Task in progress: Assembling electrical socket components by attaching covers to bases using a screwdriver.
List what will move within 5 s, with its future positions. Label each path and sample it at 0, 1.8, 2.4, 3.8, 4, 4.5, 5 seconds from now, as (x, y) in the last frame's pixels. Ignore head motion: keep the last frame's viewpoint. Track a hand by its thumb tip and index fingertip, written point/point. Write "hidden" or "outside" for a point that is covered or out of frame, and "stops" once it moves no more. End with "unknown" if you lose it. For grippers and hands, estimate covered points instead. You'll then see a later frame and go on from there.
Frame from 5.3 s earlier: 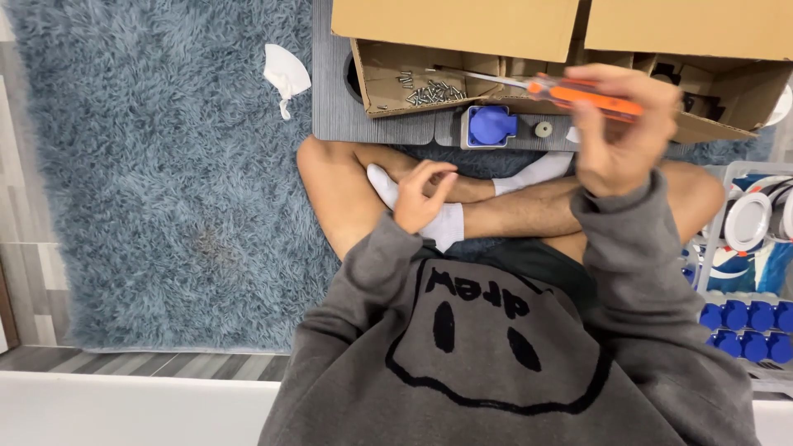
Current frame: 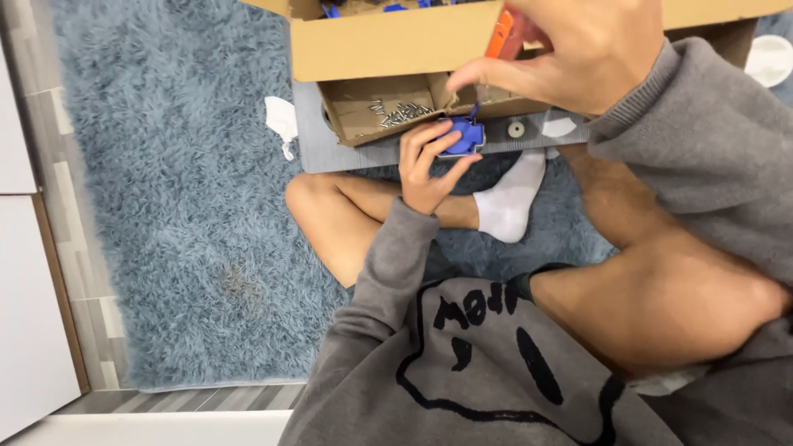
orange-handled screwdriver: (501, 45) (501, 55) (498, 56) (520, 31) (474, 62) (453, 64) (528, 9)
left hand: (477, 155)/(457, 134) (480, 154)/(459, 133) (482, 154)/(460, 133) (485, 153)/(462, 132) (489, 154)/(467, 132) (494, 163)/(468, 140) (392, 127)/(365, 101)
right hand: (445, 71)/outside (470, 76)/(486, 0) (468, 71)/outside (520, 44)/(522, 14) (470, 78)/(491, 33) (455, 76)/(466, 38) (548, 10)/outside

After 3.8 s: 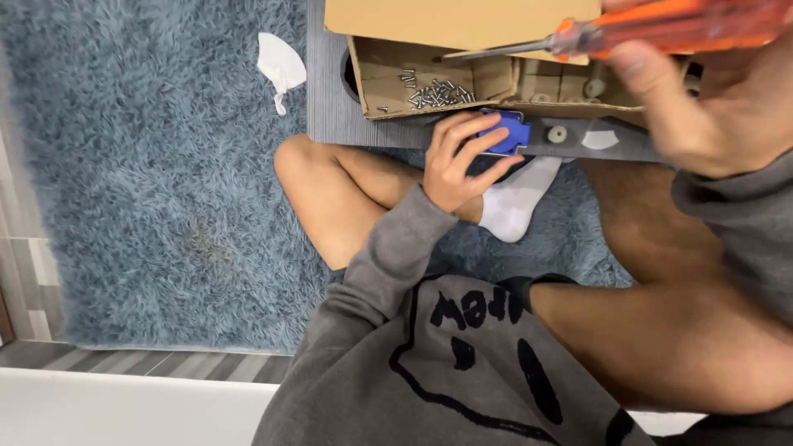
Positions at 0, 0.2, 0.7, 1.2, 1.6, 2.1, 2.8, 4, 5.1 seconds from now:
orange-handled screwdriver: (626, 35) (562, 60) (530, 57) (664, 14) (681, 20) (683, 29) (684, 39) (665, 103) (640, 106)
small silver screw: hidden hidden hidden (436, 66) (438, 80) (435, 86) (434, 92) (542, 141) hidden
left hand: (518, 155)/(503, 130) (523, 158)/(510, 131) (528, 169)/(509, 141) (439, 115)/(419, 81) (437, 97)/(428, 70) (429, 94)/(422, 80) (437, 99)/(420, 89) (521, 167)/(521, 121) (516, 145)/(519, 115)
right hand: (619, 51)/(637, 16) (547, 78)/(599, 31) (524, 70)/(557, 29) (681, 19)/outside (710, 23)/outside (707, 34)/outside (706, 46)/outside (647, 126)/(706, 24) (586, 162)/(654, 51)

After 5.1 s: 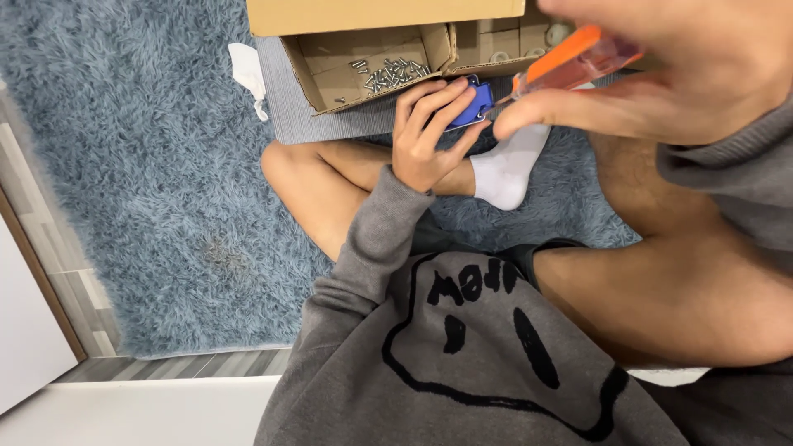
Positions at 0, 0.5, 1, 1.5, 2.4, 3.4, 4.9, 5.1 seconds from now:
orange-handled screwdriver: (558, 69) (526, 70) (524, 72) (511, 65) (532, 64) (537, 79) (521, 78) (518, 85)
right hand: (520, 136)/(555, 11) (533, 98)/outside (477, 122)/outside (498, 81)/outside (494, 81)/outside (477, 121)/(519, 25) (478, 96)/(492, 12) (516, 114)/outside

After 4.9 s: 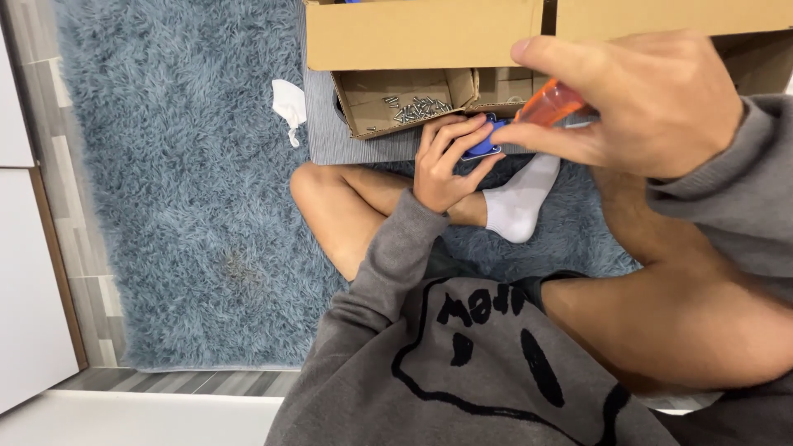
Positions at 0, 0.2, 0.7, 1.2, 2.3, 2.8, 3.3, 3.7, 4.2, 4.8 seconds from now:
blue-lidded socket with white base: (482, 138) (484, 139) (482, 138) (493, 143) (499, 141) (500, 144) (497, 145) (496, 145) (489, 145) (484, 135)
orange-handled screwdriver: (544, 107) (542, 111) (541, 106) (585, 100) hidden hidden (592, 143) (598, 139) (555, 130) (550, 120)
left hand: (498, 155)/(490, 128) (497, 156)/(491, 128) (499, 154)/(490, 128) (506, 157)/(497, 132) (509, 156)/(503, 132) (510, 158)/(505, 133) (505, 159)/(502, 135) (505, 161)/(502, 136) (501, 158)/(493, 132) (494, 152)/(490, 125)
right hand: (505, 121)/(523, 51) (538, 137)/(521, 39) (511, 117)/(524, 46) (602, 122)/(585, 73) unknown

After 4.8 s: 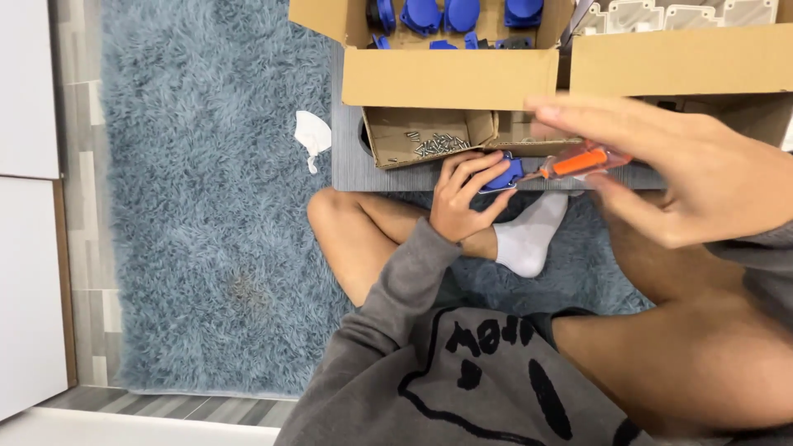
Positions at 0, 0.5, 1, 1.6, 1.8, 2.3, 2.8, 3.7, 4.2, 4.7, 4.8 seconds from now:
blue-lidded socket with white base: (501, 173) (499, 175) (503, 174) (505, 172) (505, 173) (508, 174) (519, 181) (512, 180) (504, 178) stops
orange-handled screwdriver: (572, 164) (571, 154) (570, 164) (563, 155) (573, 158) (622, 162) (568, 125) (549, 115) (592, 92) (592, 126) (594, 130)
small silver screw: hidden hidden hidden hidden hidden hidden hidden hidden (447, 128) (453, 156) (455, 159)
left hand: (509, 190)/(508, 164) (510, 191)/(508, 164) (513, 188)/(510, 163) (516, 188)/(512, 162) (515, 188)/(511, 163) (517, 187)/(514, 163) (530, 192)/(526, 171) (526, 196)/(527, 175) (471, 206)/(450, 181) (460, 222)/(436, 198) (458, 236)/(433, 213)
right hand: (610, 185)/(552, 109) (534, 161)/(554, 103) (613, 185)/(548, 122) (521, 179)/(547, 100) (586, 175)/(553, 112) (590, 184)/(609, 130) (606, 130)/(598, 94) (558, 124)/(578, 89) (633, 93)/(615, 82) (615, 135)/(658, 97) (618, 138)/(661, 105)

